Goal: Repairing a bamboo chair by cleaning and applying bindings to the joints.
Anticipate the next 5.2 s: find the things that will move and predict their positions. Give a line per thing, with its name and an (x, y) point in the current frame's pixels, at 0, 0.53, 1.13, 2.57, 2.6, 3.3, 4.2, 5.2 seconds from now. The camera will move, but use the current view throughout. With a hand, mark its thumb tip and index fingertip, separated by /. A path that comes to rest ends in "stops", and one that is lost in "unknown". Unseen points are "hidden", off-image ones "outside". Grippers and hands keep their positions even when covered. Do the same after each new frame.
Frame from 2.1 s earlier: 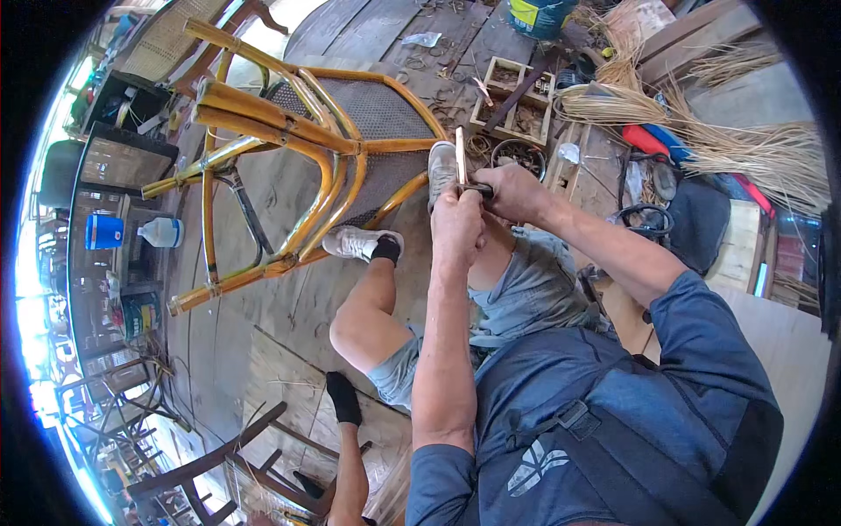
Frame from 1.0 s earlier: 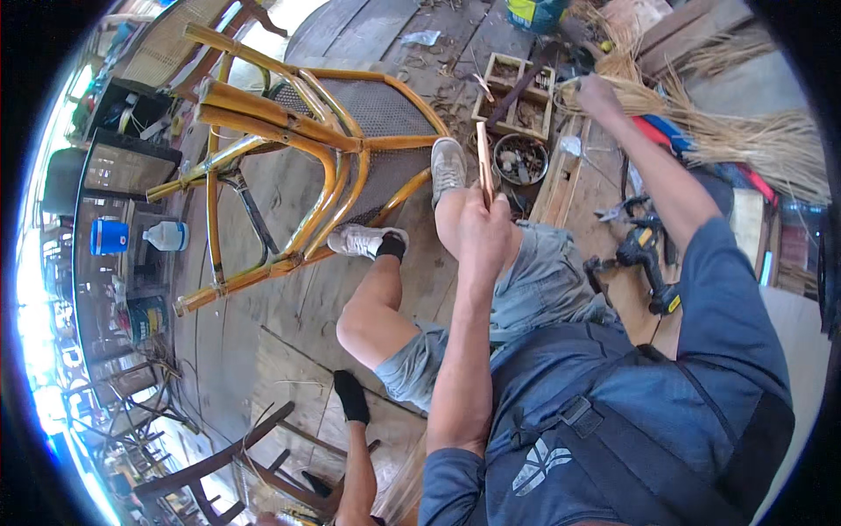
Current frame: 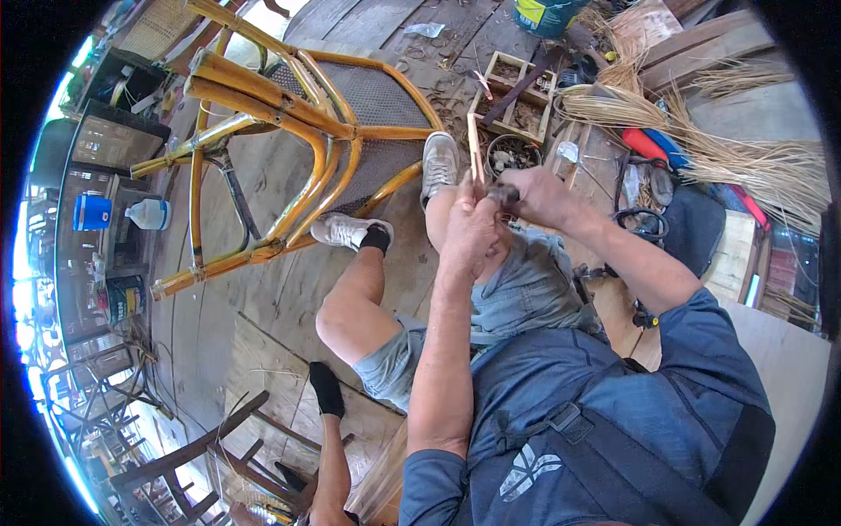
tapered wooden stick: (476, 160) (482, 171) (484, 179) (504, 171) (505, 169) (501, 159) (480, 168) (487, 168)
small dark shaving blade tool: (502, 193) (544, 107) (578, 94) (516, 190) (517, 181) (524, 158) (489, 154) (535, 132)
left hand: (497, 204)/(489, 184) (495, 207)/(499, 203) (503, 219)/(506, 212) (516, 197)/(504, 200) (516, 195)/(505, 198) (501, 189)/(505, 200) (485, 191)/(492, 212) (503, 201)/(500, 207)
right hand: (506, 196)/(507, 186) (534, 115)/(534, 109) (568, 113)/(571, 113) (519, 191)/(524, 187) (520, 183)/(524, 180) (522, 160)/(524, 154) (500, 152)/(500, 149) (528, 134)/(527, 129)

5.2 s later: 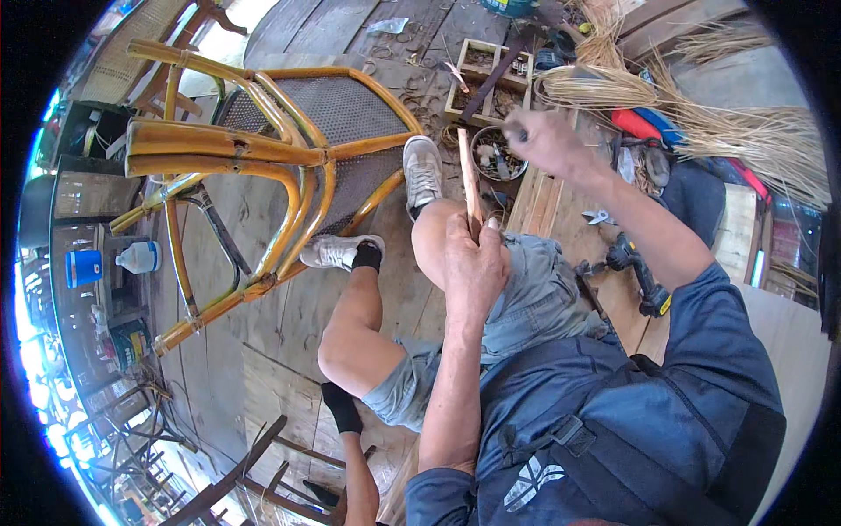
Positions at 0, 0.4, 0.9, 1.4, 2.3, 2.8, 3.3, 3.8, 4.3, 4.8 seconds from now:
tapered wooden stick: (469, 184) (499, 189) (430, 192) (317, 189) (337, 136) (316, 124) (291, 116) (305, 111) (317, 95) (429, 48)
small dark shaving blade tool: (516, 131) (552, 80) (489, 183) (467, 196) (406, 146) (393, 129) (352, 119) (395, 70) (395, 68) (549, 61)
yellow bamboo chair with woven seat: (272, 178) (272, 178) (272, 178) (272, 178) (272, 178) (272, 178) (272, 178) (239, 173) (222, 196) (216, 191)
left hand: (490, 219)/(488, 225) (499, 229)/(490, 245) (449, 223)/(453, 225) (345, 215)/(352, 208) (315, 153)/(318, 130) (298, 145)/(301, 120) (272, 193)/(276, 177) (279, 161)/(277, 159) (285, 152)/(278, 153) (294, 169)/(273, 171)
right hand: (510, 135)/(508, 128) (532, 107)/(533, 109) (477, 191)/(482, 184) (457, 201)/(461, 188) (383, 154)/(376, 125) (370, 135)/(356, 111) (343, 124)/(330, 94) (349, 99)/(346, 86) (356, 83)/(357, 71) (503, 57)/(500, 61)

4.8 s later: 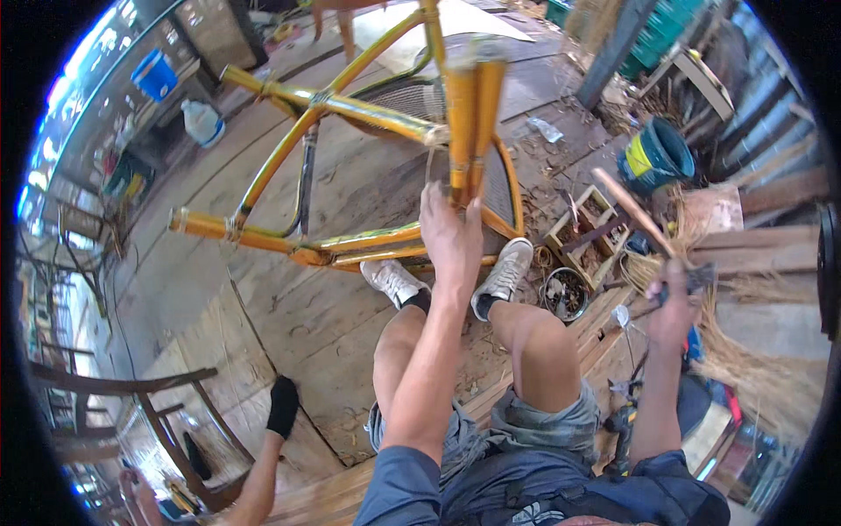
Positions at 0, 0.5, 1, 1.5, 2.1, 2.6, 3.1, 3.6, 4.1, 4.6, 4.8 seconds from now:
tapered wooden stick: (635, 213) (551, 246) (572, 272) (575, 275) (572, 284) (588, 327) (590, 279) (627, 311) (589, 286) (593, 307) (596, 301)
small dark shaving blade tool: (691, 280) (604, 345) (564, 297) (553, 274) (550, 298) (568, 293) (583, 289) (581, 291) (579, 292) (627, 287) (588, 304)
yellow bamboo chair with woven seat: (394, 151) (459, 198) stops
left hand: (479, 204)/(461, 188) (558, 282)/(564, 273) (573, 312)/(570, 314) (568, 302)/(561, 318) (565, 314)/(563, 323) (578, 354)/(578, 367) (591, 305)/(586, 319) (617, 350)/(606, 363) (589, 312)/(580, 327) (589, 334)/(578, 347) (592, 330)/(577, 340)
right hand: (671, 259)/(665, 257) (591, 341)/(601, 321) (573, 309)/(574, 299) (561, 281)/(557, 280) (563, 302)/(565, 298) (590, 262)/(587, 264) (589, 299)/(591, 294) (641, 276)/(633, 278) (585, 299)/(586, 296) (623, 291)/(622, 284) (590, 311)/(593, 308)

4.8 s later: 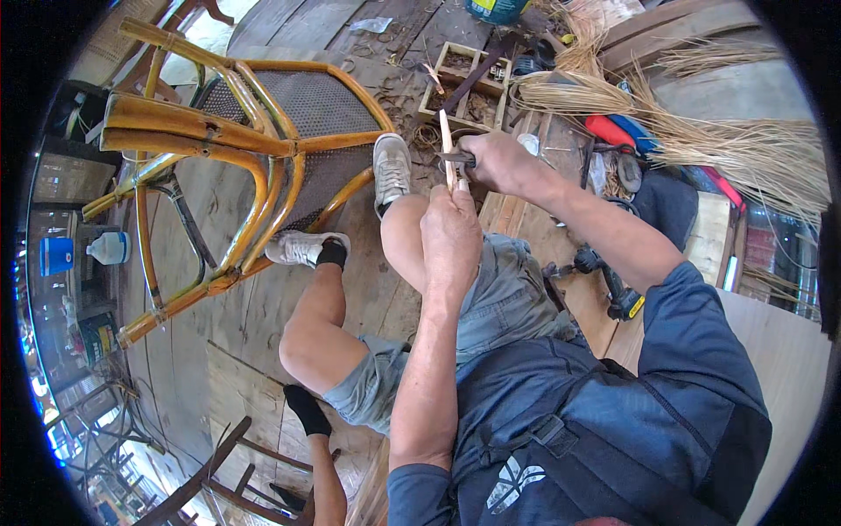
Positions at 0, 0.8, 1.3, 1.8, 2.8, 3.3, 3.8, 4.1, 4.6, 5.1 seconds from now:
tapered wooden stick: (448, 151) (455, 170) (447, 153) (455, 159) (458, 168) (455, 164) (448, 180) (451, 179) (447, 192) (442, 181)
small dark shaving blade tool: (459, 158) (480, 135) (468, 186) (495, 142) (477, 159) (461, 162) (559, 90) (463, 177) (534, 110) (455, 157)
left hand: (460, 184)/(458, 203) (470, 205)/(461, 216) (468, 194)/(455, 198) (465, 190)/(457, 201) (464, 202)/(472, 218) (467, 190)/(460, 205) (454, 205)/(467, 218) (455, 203)/(464, 217) (445, 221)/(462, 236) (455, 211)/(466, 229)
right hand: (464, 163)/(468, 158) (476, 147)/(482, 139) (473, 192)/(466, 181) (487, 153)/(486, 143) (484, 164)/(485, 160) (460, 175)/(464, 166) (547, 108)/(550, 103) (468, 187)/(470, 181) (520, 119)/(524, 116) (469, 152)/(472, 150)

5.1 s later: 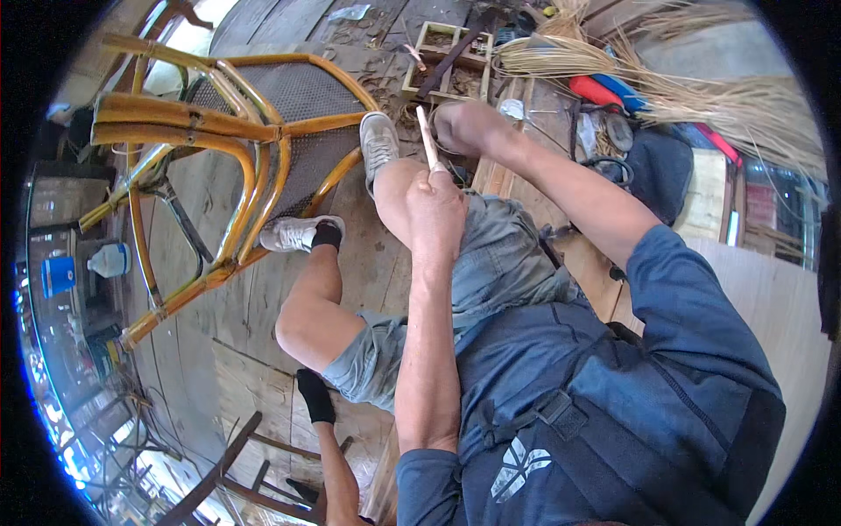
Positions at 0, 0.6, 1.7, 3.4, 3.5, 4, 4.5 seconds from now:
tapered wooden stick: (428, 143) (433, 152) (427, 155) (477, 154) (480, 161) (456, 160) (442, 148)
small dark shaving blade tool: (444, 125) (445, 119) (435, 144) (493, 109) (508, 97) (530, 71) (455, 124)
left hand: (443, 172)/(457, 190) (442, 183)/(452, 200) (425, 187)/(446, 204) (468, 196)/(462, 196) (479, 200)/(473, 199) (466, 192)/(465, 194) (467, 185)/(470, 195)
right hand: (457, 118)/(461, 117) (454, 126)/(450, 119) (440, 144)/(443, 141) (488, 122)/(489, 118) (509, 108)/(510, 105) (513, 88)/(517, 88) (481, 120)/(479, 118)

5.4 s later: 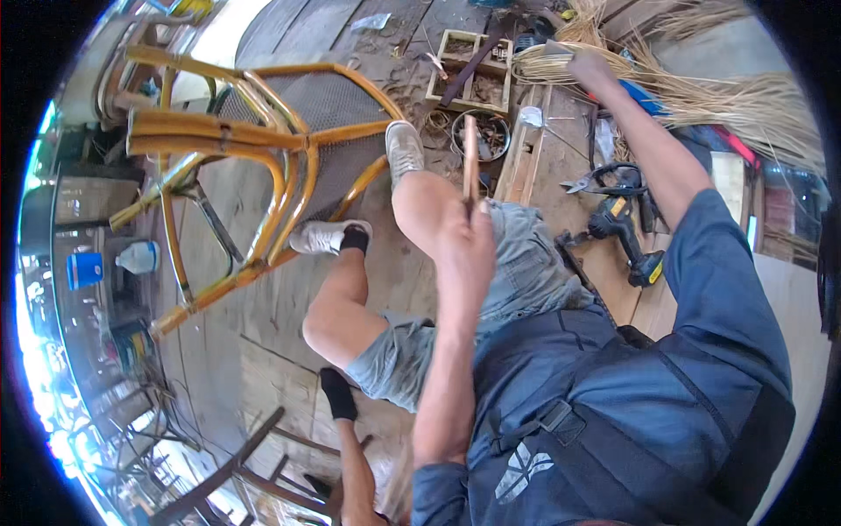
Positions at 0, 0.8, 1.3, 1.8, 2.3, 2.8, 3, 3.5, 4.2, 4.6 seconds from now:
tapered wooden stick: (470, 164) (429, 143) (441, 142) (435, 148) (450, 144) (458, 150) (428, 147) (424, 147) (427, 157) (429, 149)
small dark shaving blade tool: (562, 53) (453, 141) (469, 158) (502, 116) (545, 65) (529, 84) (522, 92) (445, 176) (457, 154) (472, 161)
left hand: (479, 206)/(476, 212) (456, 180)/(452, 184) (452, 178)/(448, 179) (458, 178)/(454, 188) (464, 186)/(459, 191) (471, 182)/(464, 190) (446, 180)/(449, 190) (438, 175)/(442, 193) (447, 186)/(457, 199) (444, 181)/(446, 197)
right hand: (553, 67)/(555, 66) (480, 129)/(483, 128) (475, 159)/(476, 152) (506, 123)/(505, 118) (531, 88)/(532, 84) (525, 112)/(529, 108) (522, 99)/(526, 98) (458, 175)/(457, 167) (480, 155)/(477, 150) (477, 163)/(474, 157)

